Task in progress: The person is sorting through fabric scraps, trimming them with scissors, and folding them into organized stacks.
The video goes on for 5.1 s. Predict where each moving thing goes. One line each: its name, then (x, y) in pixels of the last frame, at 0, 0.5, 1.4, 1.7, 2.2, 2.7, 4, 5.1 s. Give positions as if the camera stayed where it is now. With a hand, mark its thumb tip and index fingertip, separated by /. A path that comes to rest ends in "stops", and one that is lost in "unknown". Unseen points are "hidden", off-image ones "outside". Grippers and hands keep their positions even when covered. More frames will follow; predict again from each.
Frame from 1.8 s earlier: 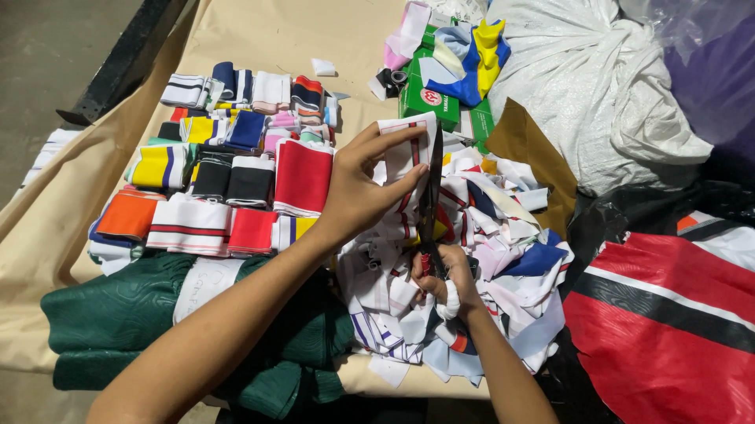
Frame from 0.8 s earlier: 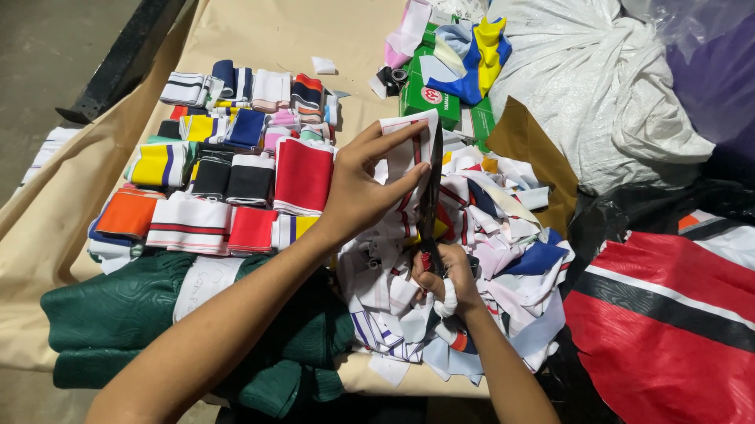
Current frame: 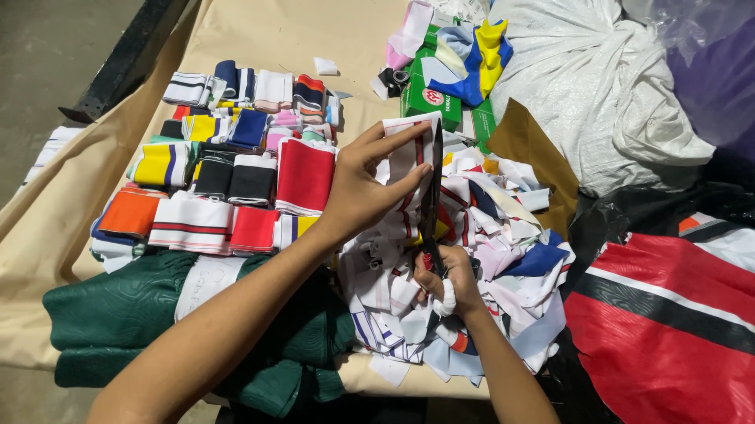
left hand: (422, 166)/(420, 121) (423, 161)/(421, 116) (423, 165)/(420, 115) (423, 166)/(420, 116) (424, 166)/(421, 115) (424, 166)/(421, 114) (437, 175)/(435, 114) (427, 174)/(424, 113)

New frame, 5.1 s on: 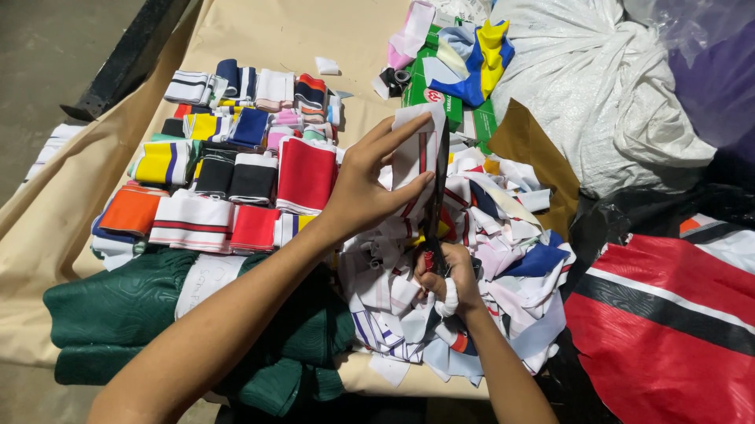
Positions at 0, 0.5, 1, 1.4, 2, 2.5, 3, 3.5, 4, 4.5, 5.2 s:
left hand: (429, 173)/(426, 112) (432, 175)/(428, 112) (426, 153)/(425, 110) (427, 161)/(426, 111) (426, 161)/(425, 111) (426, 162)/(426, 111) (428, 166)/(429, 112) (430, 165)/(431, 111) (431, 168)/(430, 111) (431, 169)/(431, 114) (434, 176)/(437, 117)

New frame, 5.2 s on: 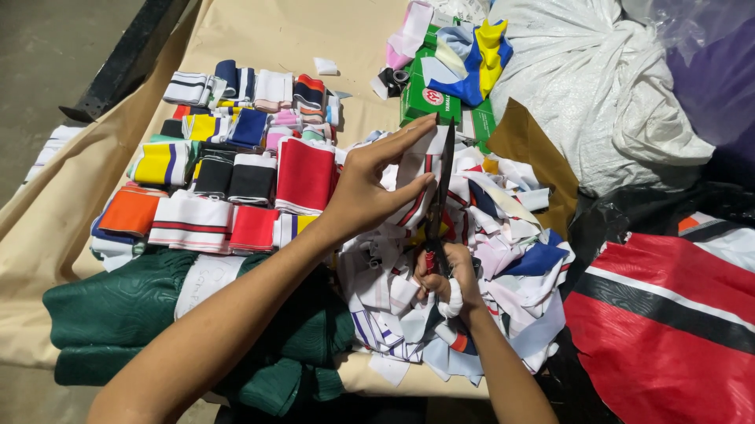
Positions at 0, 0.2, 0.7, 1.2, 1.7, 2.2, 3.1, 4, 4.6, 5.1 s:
white fabric strip with red and black stripe: (420, 168) (423, 172) (423, 172) (422, 173) (415, 169) (406, 157) (402, 159) (409, 177) (399, 162) (393, 164)
left hand: (432, 176)/(434, 117) (432, 178)/(437, 121) (433, 179)/(437, 122) (434, 179)/(435, 119) (428, 167)/(415, 124) (414, 144)/(416, 116) (419, 147)/(413, 107) (416, 150)/(414, 151) (413, 152)/(399, 125) (413, 170)/(412, 148)

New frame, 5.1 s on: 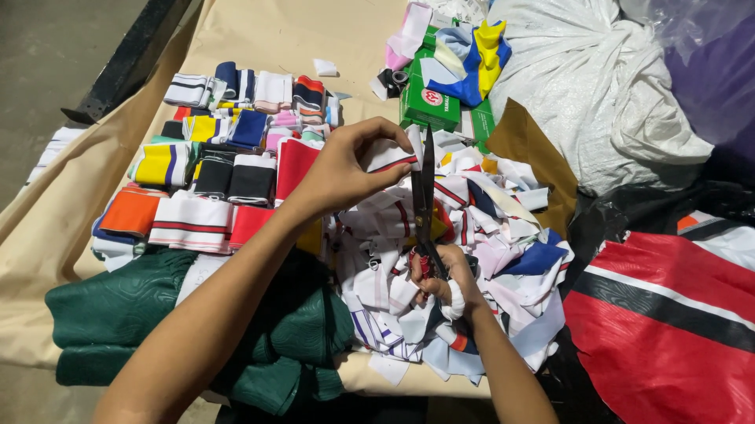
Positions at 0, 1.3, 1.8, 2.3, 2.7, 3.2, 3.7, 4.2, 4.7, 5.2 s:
white fabric strip with red and black stripe: (390, 165) (390, 167) (388, 167) (389, 167) (388, 167) (391, 169) (386, 181) stops
left hand: (410, 171)/(410, 148) (414, 168)/(410, 152) (414, 166)/(413, 150) (415, 166)/(412, 151) (415, 168)/(411, 152) (415, 163)/(414, 145) (419, 161)/(425, 139) (409, 160)/(407, 166) (408, 158)/(416, 136) (412, 165)/(415, 162)
right hand: (416, 287)/(414, 279) (415, 288)/(415, 279) (416, 286)/(415, 278) (415, 288)/(415, 279) (415, 288)/(415, 280) (416, 286)/(416, 279) (428, 299)/(418, 288) (437, 304)/(423, 290) stops

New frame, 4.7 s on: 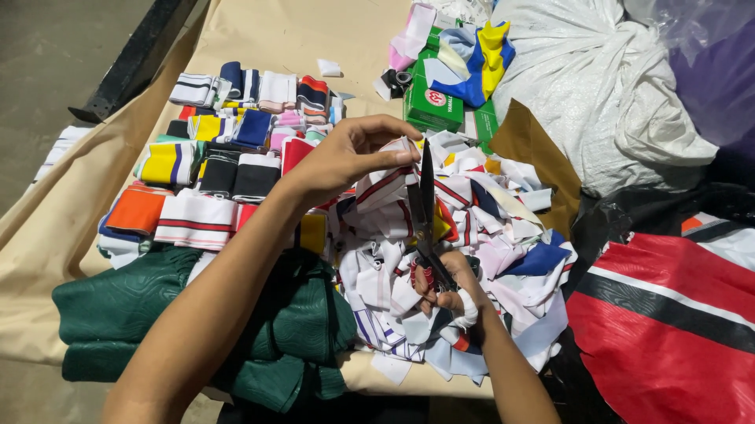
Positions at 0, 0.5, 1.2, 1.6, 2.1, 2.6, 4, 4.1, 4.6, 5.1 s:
left hand: (411, 157)/(420, 135) (415, 163)/(418, 160) (419, 177)/(424, 161) (417, 177)/(424, 160) (413, 178)/(423, 159) (413, 176)/(423, 158) (407, 184)/(414, 173) (408, 186)/(415, 175) (407, 188)/(413, 178) (408, 188)/(413, 181)
right hand: (437, 304)/(423, 292) (438, 304)/(423, 291) (437, 304)/(421, 291) (437, 304)/(421, 290) (440, 308)/(421, 291) (437, 300)/(423, 288) (425, 296)/(425, 290) (424, 296)/(425, 290) (435, 301)/(424, 288) (426, 299)/(426, 291)

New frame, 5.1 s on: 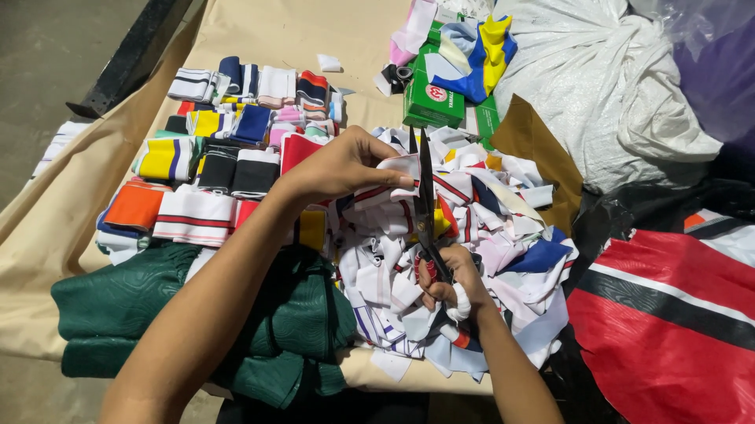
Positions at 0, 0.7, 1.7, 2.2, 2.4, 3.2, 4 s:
black scissors with red-wrapped handle: (425, 219) (424, 219) (453, 189) (439, 216) (456, 223) stops
white fabric strip with red and black stripe: (389, 187) (390, 191) (388, 167) (394, 180) (403, 177) (426, 186) (396, 170)
left hand: (407, 184)/(412, 177) (404, 188)/(408, 182) (408, 135)/(418, 166) (411, 163)/(406, 177) (417, 156)/(419, 170) (416, 150)/(414, 193) (395, 143)/(389, 120)
right hand: (425, 296)/(426, 288) (424, 292)/(424, 285) (425, 238)/(427, 236) (436, 218)/(454, 226) (412, 213)/(425, 209) (444, 209)/(422, 201) (395, 220)/(392, 228)

